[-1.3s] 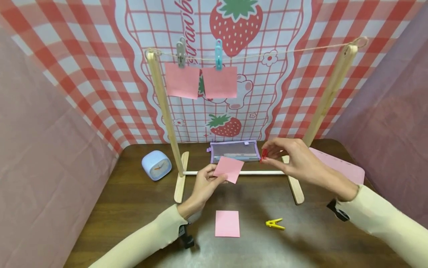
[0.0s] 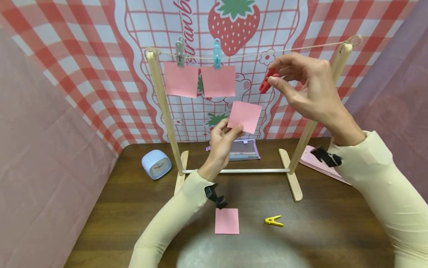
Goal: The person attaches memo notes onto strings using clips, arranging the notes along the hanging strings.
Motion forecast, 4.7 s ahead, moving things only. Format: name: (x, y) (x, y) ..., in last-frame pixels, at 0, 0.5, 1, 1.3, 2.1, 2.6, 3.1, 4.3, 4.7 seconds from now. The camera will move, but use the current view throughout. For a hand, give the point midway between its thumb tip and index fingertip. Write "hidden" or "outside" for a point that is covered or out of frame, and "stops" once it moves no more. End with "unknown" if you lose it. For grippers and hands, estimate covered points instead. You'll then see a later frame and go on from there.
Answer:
pink memo note: (245, 117) (249, 101) (253, 90) (254, 87) (256, 82) stops
red clothespin: (267, 81) (264, 56) (264, 44) (260, 46) (258, 54) stops
left hand: (241, 123) (246, 108) (249, 99) (251, 97) (253, 93) (253, 93) (253, 93) (244, 99) (235, 103)
right hand: (268, 76) (265, 47) (266, 32) (260, 32) (256, 44) (255, 46) (255, 46) (272, 41) (281, 60)

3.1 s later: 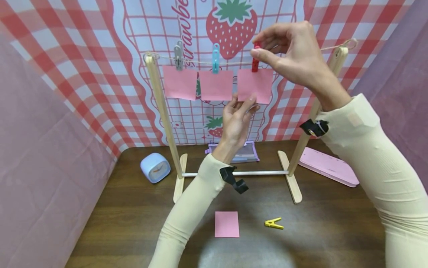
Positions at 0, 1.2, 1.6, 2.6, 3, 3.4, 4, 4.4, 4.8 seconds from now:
left hand: (251, 96) (243, 101) (233, 106) (222, 148) (219, 161) (222, 181) (223, 213) (224, 219) (223, 222)
right hand: (253, 49) (269, 45) (278, 64) (285, 122) (282, 149) (275, 176) (273, 211) (271, 219) (272, 221)

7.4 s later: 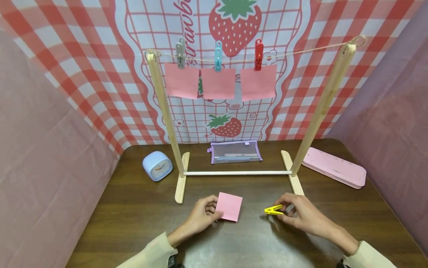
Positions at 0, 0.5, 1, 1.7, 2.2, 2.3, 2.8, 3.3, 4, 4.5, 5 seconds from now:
pink memo note: (229, 206) (227, 199) (231, 194) (242, 175) (250, 165) (251, 162) (259, 143) (271, 123) (289, 98) (295, 90) (298, 84)
yellow clothespin: (274, 211) (273, 205) (273, 200) (273, 182) (280, 158) (281, 153) (291, 120) (304, 91) (316, 49) (316, 37) (313, 40)
left hand: (223, 210) (222, 204) (227, 198) (238, 180) (245, 168) (246, 166) (254, 148) (265, 128) (284, 105) (289, 99) (289, 97)
right hand: (275, 211) (273, 206) (273, 200) (273, 183) (279, 159) (280, 154) (293, 123) (308, 89) (319, 42) (317, 25) (312, 30)

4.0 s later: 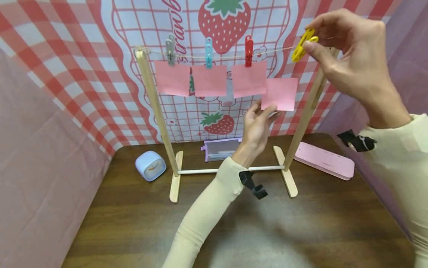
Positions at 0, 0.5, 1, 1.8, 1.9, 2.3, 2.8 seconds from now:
pink memo note: (280, 94) (285, 86) (288, 80) (291, 76) stops
yellow clothespin: (304, 45) (303, 33) (301, 37) (298, 46) stops
left hand: (274, 102) (279, 96) (279, 93) (282, 88) stops
right hand: (306, 38) (304, 21) (299, 26) (298, 37) (298, 38) (297, 39) (298, 34)

